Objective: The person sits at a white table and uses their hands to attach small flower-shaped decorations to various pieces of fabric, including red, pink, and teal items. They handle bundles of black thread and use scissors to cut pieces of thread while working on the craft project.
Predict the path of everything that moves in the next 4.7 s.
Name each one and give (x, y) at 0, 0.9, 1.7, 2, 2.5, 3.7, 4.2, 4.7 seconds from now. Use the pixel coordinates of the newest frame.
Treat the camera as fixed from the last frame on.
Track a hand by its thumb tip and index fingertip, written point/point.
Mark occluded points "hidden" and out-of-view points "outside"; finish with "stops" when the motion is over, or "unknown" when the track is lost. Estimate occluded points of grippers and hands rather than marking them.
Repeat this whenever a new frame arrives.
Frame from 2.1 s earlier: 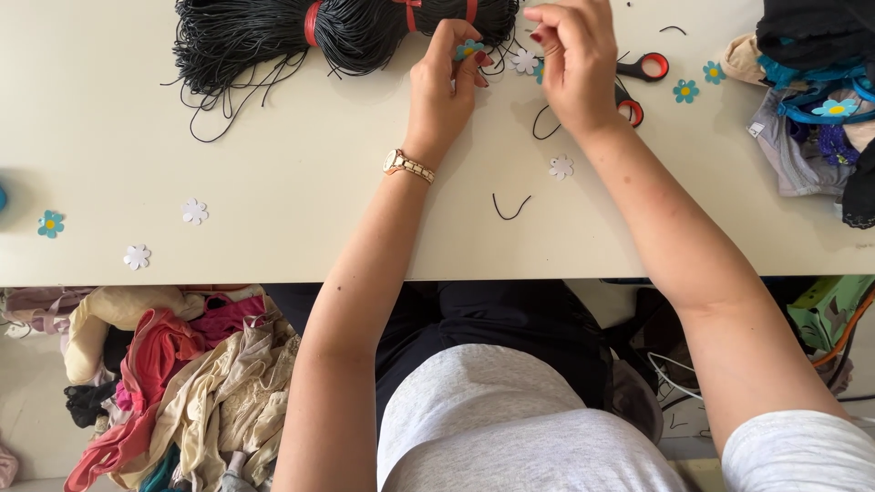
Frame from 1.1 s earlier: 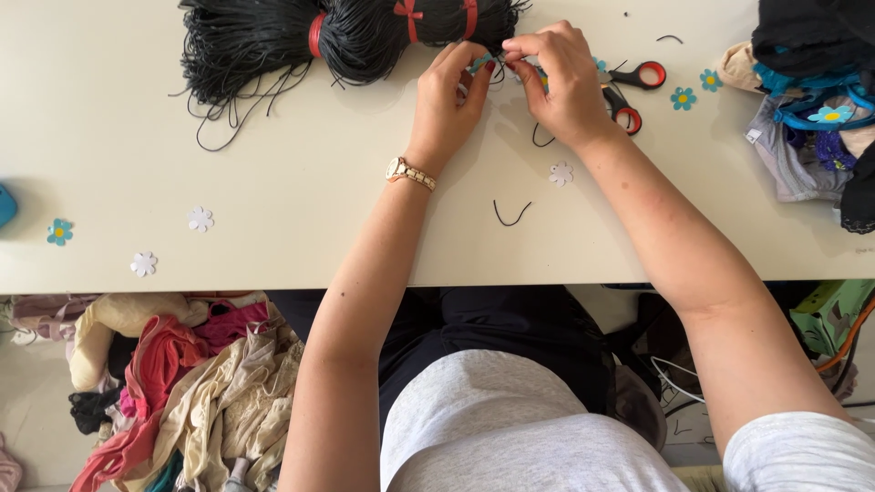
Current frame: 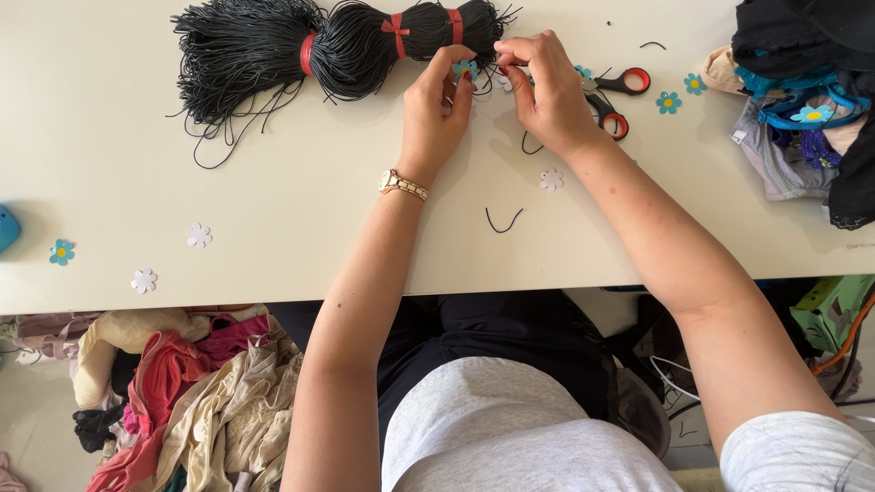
blue paper flower with white back: (465, 70) (471, 71) (476, 79) (478, 78) (482, 79) (465, 74) (473, 82) (475, 78)
short piece of black thread: (489, 68) (484, 73) (489, 72) (489, 71) (489, 73) (480, 86) (484, 84) (488, 81)
left hand: (464, 81)/(473, 61) (469, 81)/(468, 73) (472, 86)/(475, 80) (469, 89)/(477, 79) (470, 95)/(476, 78) (461, 90)/(478, 49) (470, 91)/(455, 44) (469, 93)/(483, 68)
right hand: (511, 61)/(500, 47) (498, 78)/(491, 60) (495, 74)/(496, 57) (491, 76)/(497, 58) (488, 81)/(492, 66) (493, 83)/(486, 76) (493, 75)/(488, 75) (487, 81)/(493, 69)

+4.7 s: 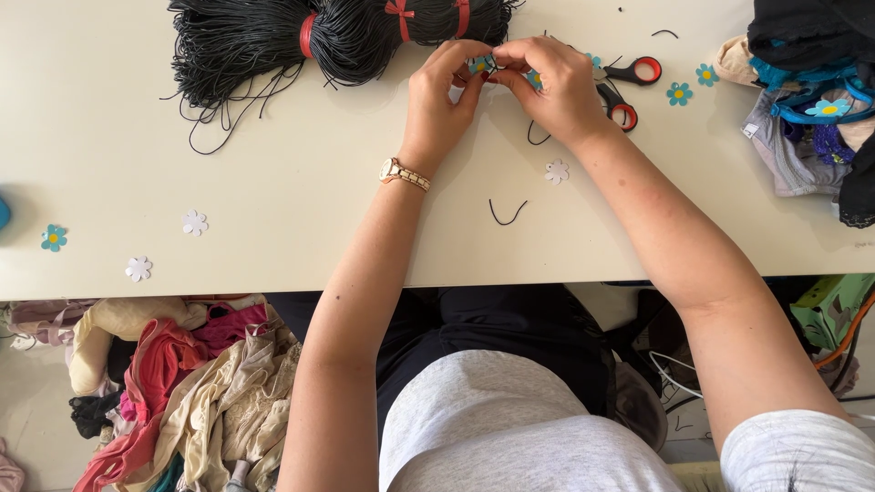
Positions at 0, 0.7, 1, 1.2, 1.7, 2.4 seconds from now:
left hand: (474, 80)/(490, 54) (472, 74)/(486, 35) (487, 79)/(502, 54) (496, 79)/(505, 60) (501, 79)/(500, 69) (479, 69)/(494, 50)
right hand: (494, 68)/(500, 55) (508, 48)/(504, 44) (506, 43)/(512, 40) (504, 46)/(506, 43) (506, 43)/(508, 40) (495, 54)/(500, 62)

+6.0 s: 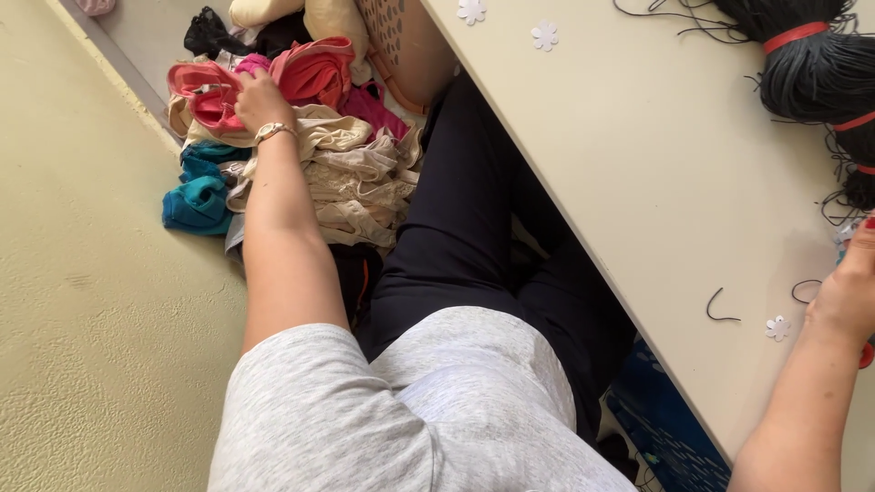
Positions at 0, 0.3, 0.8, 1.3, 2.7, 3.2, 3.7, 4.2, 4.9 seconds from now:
blue paper flower with white back: (846, 235) (854, 233) (849, 230) (848, 220) (873, 236) (819, 272) (820, 287) (868, 278) (855, 271)
short piece of black thread: hidden hidden hidden hidden outside (851, 262) (855, 275) outside outside
coral red bra: (267, 85) (244, 46) hidden hidden (858, 90) outside outside outside (843, 87)
left hand: (272, 104)/(257, 76) (177, 0)/outside unknown
right hand: outside outside outside (873, 225)/outside outside (850, 264)/(845, 260) (846, 278)/(830, 271) outside outside

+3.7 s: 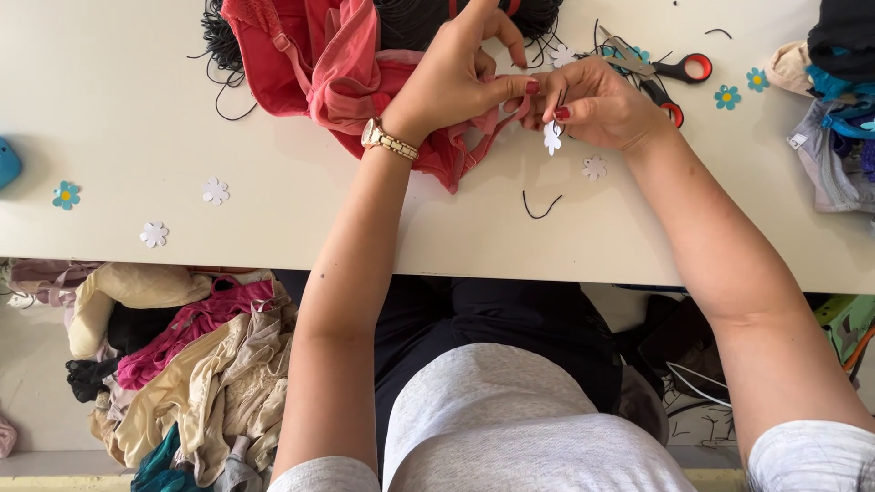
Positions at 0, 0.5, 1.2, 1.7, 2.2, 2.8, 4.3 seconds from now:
blue paper flower with white back: (552, 137) (578, 90) (566, 94) (547, 91) (529, 94) hidden (518, 69)
short piece of black thread: (559, 107) (592, 48) (586, 53) (545, 59) (534, 64) (539, 56) (530, 31)
left hand: (535, 80)/(520, 15) (530, 92)/(532, 91) (514, 81)/(519, 77) (512, 74)/(501, 85) (507, 71)/(503, 76) (505, 60)/(508, 69) (515, 45)/(519, 33)
right hand: (556, 115)/(546, 120) (582, 69)/(578, 75) (578, 68)/(574, 72) (539, 74)/(537, 69) (528, 77)/(527, 71) (534, 57)/(539, 45) (533, 30)/(533, 14)

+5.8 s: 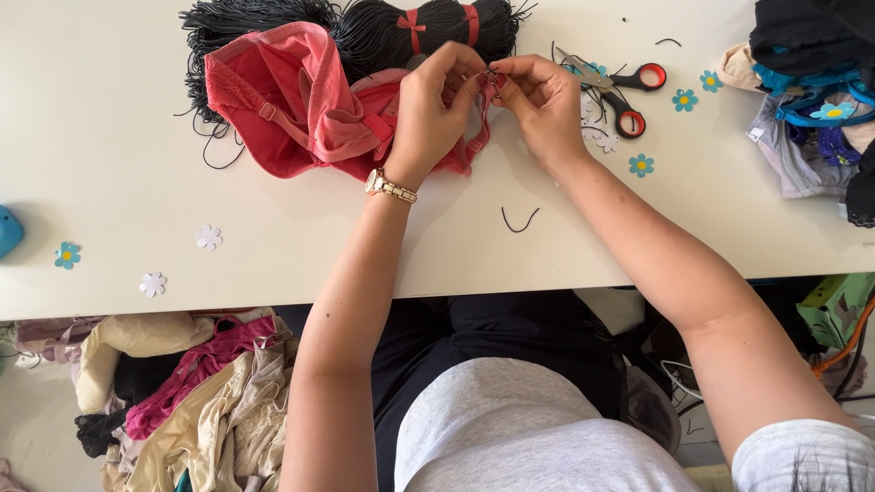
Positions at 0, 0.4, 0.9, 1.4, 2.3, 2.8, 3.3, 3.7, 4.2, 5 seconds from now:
short piece of black thread: (489, 75) (487, 79) (488, 89) (486, 95) (483, 92) (483, 89) (482, 91) (484, 89) (484, 95) (482, 101)
left hand: (472, 83)/(480, 73) (476, 86)/(471, 48) (467, 98)/(479, 43) (473, 95)/(469, 54) (471, 97)/(462, 53) (451, 95)/(468, 58) (463, 98)/(469, 60) (461, 95)/(466, 52) (466, 94)/(461, 41) (469, 96)/(468, 69)
right hand: (495, 79)/(493, 68) (491, 82)/(486, 73) (490, 84)/(491, 84) (502, 87)/(487, 92) (493, 86)/(482, 83) (496, 81)/(491, 86) (495, 84)/(498, 87) (499, 81)/(500, 88) (496, 86)/(498, 92) (486, 92)/(497, 109)

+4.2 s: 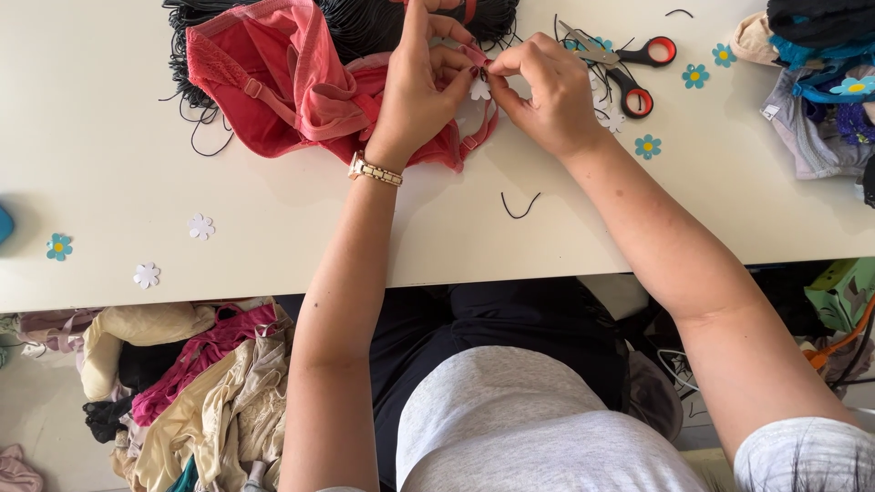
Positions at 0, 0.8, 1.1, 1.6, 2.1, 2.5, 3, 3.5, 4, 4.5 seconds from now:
blue paper flower with white back: (480, 89) (472, 96) (473, 95) (478, 90) (477, 83) (457, 65) (466, 72) (466, 74) (465, 71) (474, 73)
short piece of black thread: (483, 72) (481, 79) (483, 78) (482, 66) (481, 65) (476, 56) (479, 57) (480, 61) (480, 64) (492, 60)
left hand: (464, 72)/(458, 14) (467, 74)/(465, 45) (473, 76)/(473, 45) (466, 71)/(471, 45) (461, 70)/(466, 41) (435, 50)/(435, 31) (443, 59)/(446, 31) (445, 63)/(450, 33) (441, 60)/(442, 35) (448, 36)/outside
right hand: (496, 63)/(498, 69) (485, 69)/(496, 87) (488, 68)/(496, 83) (496, 59)/(493, 67) (499, 55)/(496, 67) (518, 59)/(499, 71) (493, 54)/(497, 56) (500, 56)/(499, 57) (516, 63)/(495, 64) (508, 51)/(494, 44)

